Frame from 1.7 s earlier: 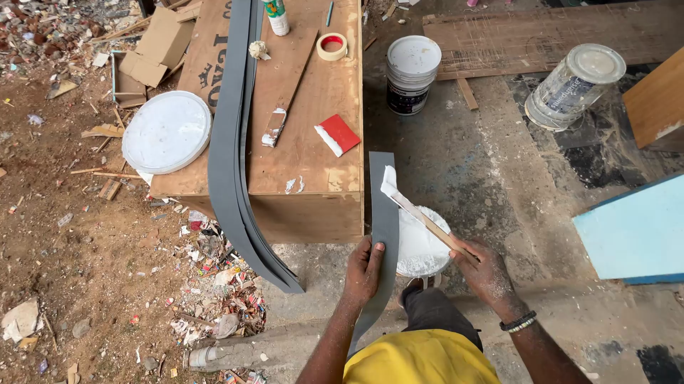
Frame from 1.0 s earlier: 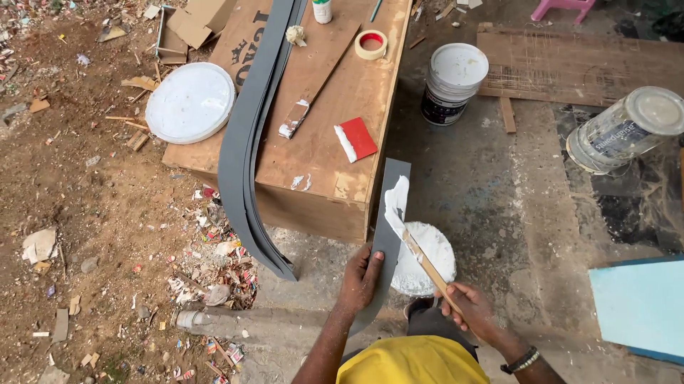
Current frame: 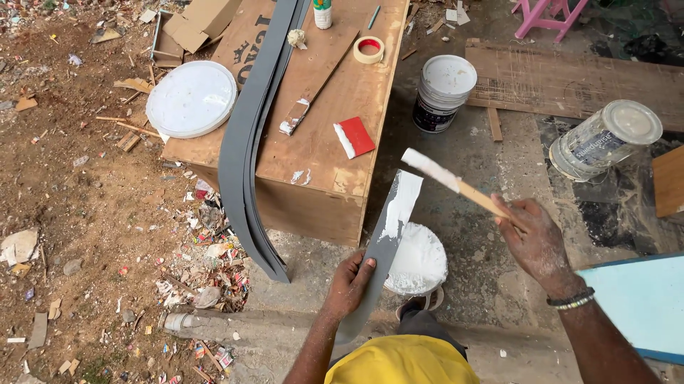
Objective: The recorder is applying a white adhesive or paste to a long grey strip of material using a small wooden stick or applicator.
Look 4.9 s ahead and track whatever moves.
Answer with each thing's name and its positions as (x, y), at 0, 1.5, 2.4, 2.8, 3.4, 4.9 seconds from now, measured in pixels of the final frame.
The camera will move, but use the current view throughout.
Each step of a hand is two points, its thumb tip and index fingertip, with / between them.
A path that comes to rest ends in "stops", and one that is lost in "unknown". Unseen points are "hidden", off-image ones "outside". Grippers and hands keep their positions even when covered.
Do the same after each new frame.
long grey strip: (382, 247) (386, 234) (383, 236) (379, 238) (384, 242) (360, 244)
wooden applicator stick: (466, 190) (459, 214) (417, 212) (415, 252) (438, 205) (396, 270)
left hand: (371, 260)/(380, 262) (371, 251)/(379, 259) (371, 251)/(379, 258) (374, 244)/(382, 249) (378, 249)/(384, 255) (351, 242)/(364, 241)
right hand: (498, 223)/(494, 193) (465, 243)/(455, 229) (416, 242)/(408, 229) (430, 284)/(432, 264) (465, 237)/(461, 218) (415, 306)/(415, 282)

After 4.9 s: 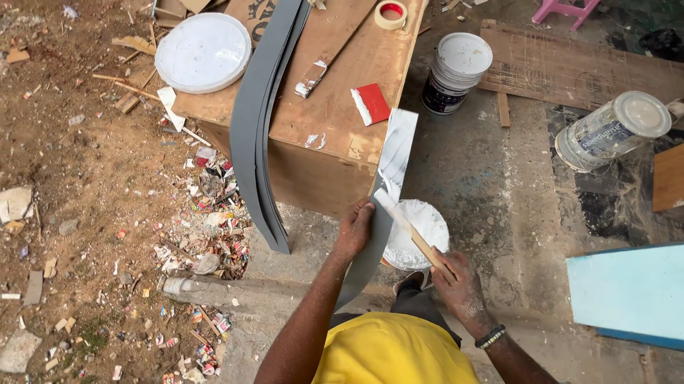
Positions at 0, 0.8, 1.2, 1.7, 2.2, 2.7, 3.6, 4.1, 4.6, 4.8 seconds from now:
long grey strip: (381, 208) (364, 245) (333, 242) (340, 179) (332, 184) (327, 188) stops
wooden applicator stick: (415, 235) (399, 229) (395, 212) (373, 141) (351, 166) (369, 161) (368, 158) (361, 134) (367, 197) (371, 164)
left hand: (372, 206)/(384, 205) (342, 263)/(351, 254) (328, 266)/(337, 268) (333, 207)/(340, 209) (326, 203)/(333, 205) (324, 199)/(331, 204) (321, 192)/(327, 199) stops
right hand: (433, 269)/(433, 247) (367, 256)/(376, 259) (399, 231)/(391, 219) (395, 161)/(386, 151) (372, 186)/(365, 173) (390, 179)/(386, 167) (389, 179)/(384, 166) (378, 148)/(372, 138) (385, 215)/(382, 203) (390, 185)/(387, 171)

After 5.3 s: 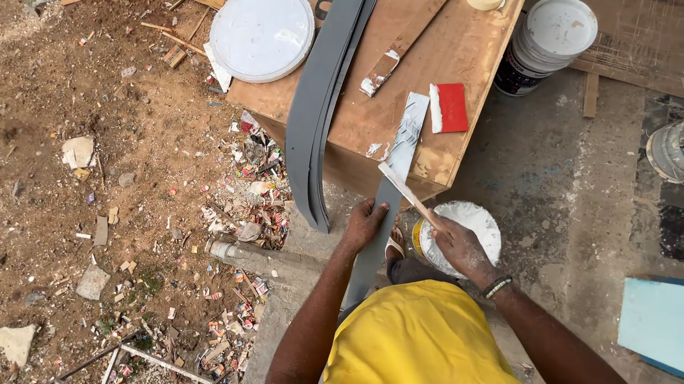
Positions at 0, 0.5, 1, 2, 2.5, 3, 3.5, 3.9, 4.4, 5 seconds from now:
long grey strip: (386, 203) (392, 199) (390, 201) (393, 199) (347, 218) (282, 226) (334, 203) (357, 185) (369, 192) (372, 196)
wooden applicator stick: (419, 206) (436, 188) (423, 217) (442, 156) (482, 269) (472, 249) (485, 275) (495, 278) (449, 221) (418, 205)
left hand: (385, 205)/(390, 210) (382, 198)/(389, 207) (379, 196)/(387, 197) (372, 250)/(377, 253) (318, 272)/(321, 272) (262, 302)/(266, 302) (314, 254)/(316, 254) (331, 237)/(335, 238) (350, 235)/(355, 236) (353, 236)/(357, 235)
right hand: (434, 233)/(432, 212) (458, 217)/(454, 196) (436, 248)/(436, 223) (431, 186)/(429, 180) (485, 285)/(483, 287) (470, 255)/(475, 255) (485, 284)/(482, 278) (502, 282)/(485, 277) (459, 230)/(446, 233) (430, 224)/(430, 207)

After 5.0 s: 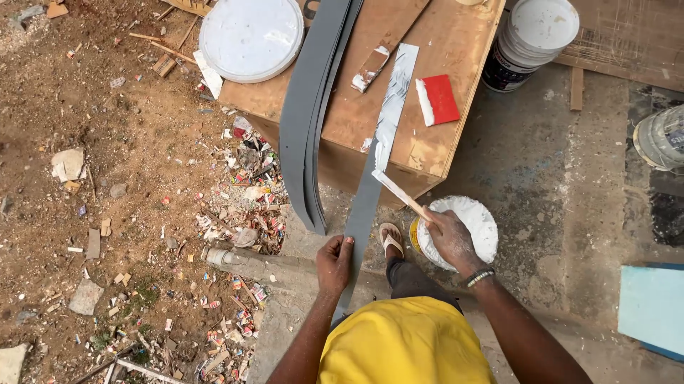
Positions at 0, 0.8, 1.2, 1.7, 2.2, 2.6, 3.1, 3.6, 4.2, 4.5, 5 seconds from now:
long grey strip: (367, 197) (372, 196) (370, 193) (372, 190) (368, 197) (369, 195) (369, 194) (368, 194) (375, 196) (368, 204) (373, 210)
wooden applicator stick: (415, 206) (427, 155) (397, 170) (423, 166) (391, 185) (407, 235) (402, 186) (410, 241) (398, 203) (407, 198) (432, 129)
left hand: (349, 240)/(352, 239) (354, 237)/(359, 240) (355, 229)/(360, 232) (354, 227)/(359, 230) (355, 223)/(361, 224) (354, 220)/(360, 222) (357, 213)/(361, 216) (352, 212)/(361, 212) (367, 247)/(368, 249) (350, 270)/(353, 275) (350, 279)/(352, 283)
right hand: (428, 225)/(426, 208) (440, 170)/(436, 157) (415, 188)/(408, 175) (444, 192)/(439, 181) (413, 199)/(404, 187) (432, 256)/(423, 237) (423, 203)/(417, 189) (430, 268)/(425, 247) (381, 221)/(382, 221) (399, 212)/(394, 208) (417, 146)/(417, 140)

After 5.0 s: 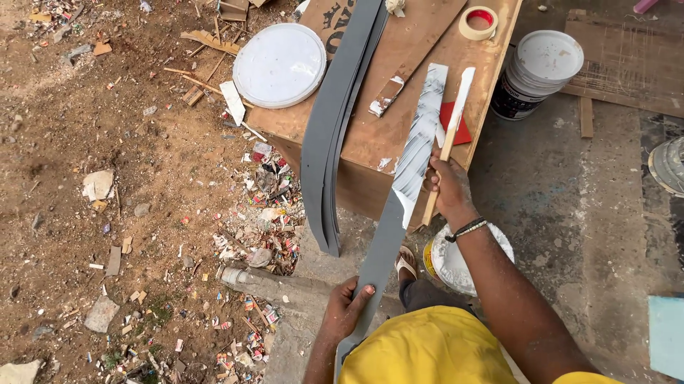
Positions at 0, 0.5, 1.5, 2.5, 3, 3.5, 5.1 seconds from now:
long grey strip: (393, 221) (405, 188) (401, 166) (374, 228) (375, 226) (400, 201) (370, 186)
wooden applicator stick: (448, 145) (464, 95) (439, 143) hidden hidden (444, 217) (507, 263)
left hand: (372, 287)/(373, 293) (386, 244)/(387, 250) (370, 245)/(374, 245) (364, 255)/(364, 252) (367, 241)/(367, 238) (383, 231)/(384, 231) (374, 266)/(369, 265)
right hand: (434, 160)/(434, 155) (446, 113)/(447, 110) (458, 157)/(448, 147) unknown

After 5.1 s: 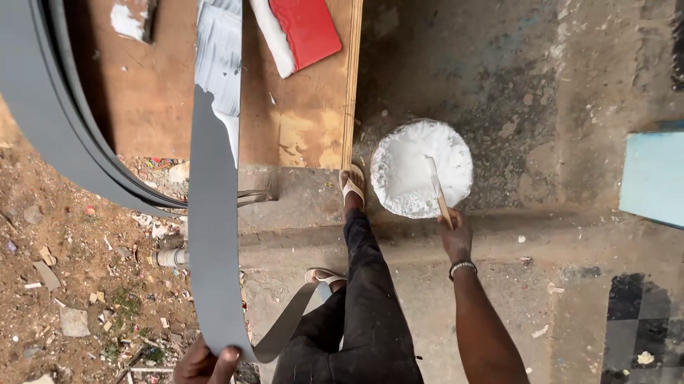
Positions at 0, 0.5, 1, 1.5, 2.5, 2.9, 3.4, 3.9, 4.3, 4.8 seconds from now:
long grey strip: (214, 208) (233, 200) (248, 180) (250, 177) (245, 161) (243, 179) (249, 172) (243, 166) (231, 185) (238, 179)
wooden applicator stick: (441, 199) (462, 238) (462, 247) (485, 243) (297, 136) (324, 169) (325, 185) (368, 171) (300, 126) (292, 111)
left hand: (235, 343)/(239, 327) (245, 306)/(250, 292) (259, 288)/(265, 276) (258, 281)/(266, 272) (259, 284)/(265, 273) (260, 283)/(266, 270) (260, 277)/(269, 269) (249, 278)/(266, 276) (241, 283)/(260, 274) (242, 277)/(259, 277)
right hand: (437, 216)/(446, 211) (468, 244)/(463, 229) (466, 249)/(447, 246) (498, 247)/(459, 242) (311, 158)/(306, 137) (336, 186)/(334, 162) (331, 184)/(317, 191) (369, 178)/(359, 158) (323, 147)/(315, 126) (309, 131)/(301, 109)

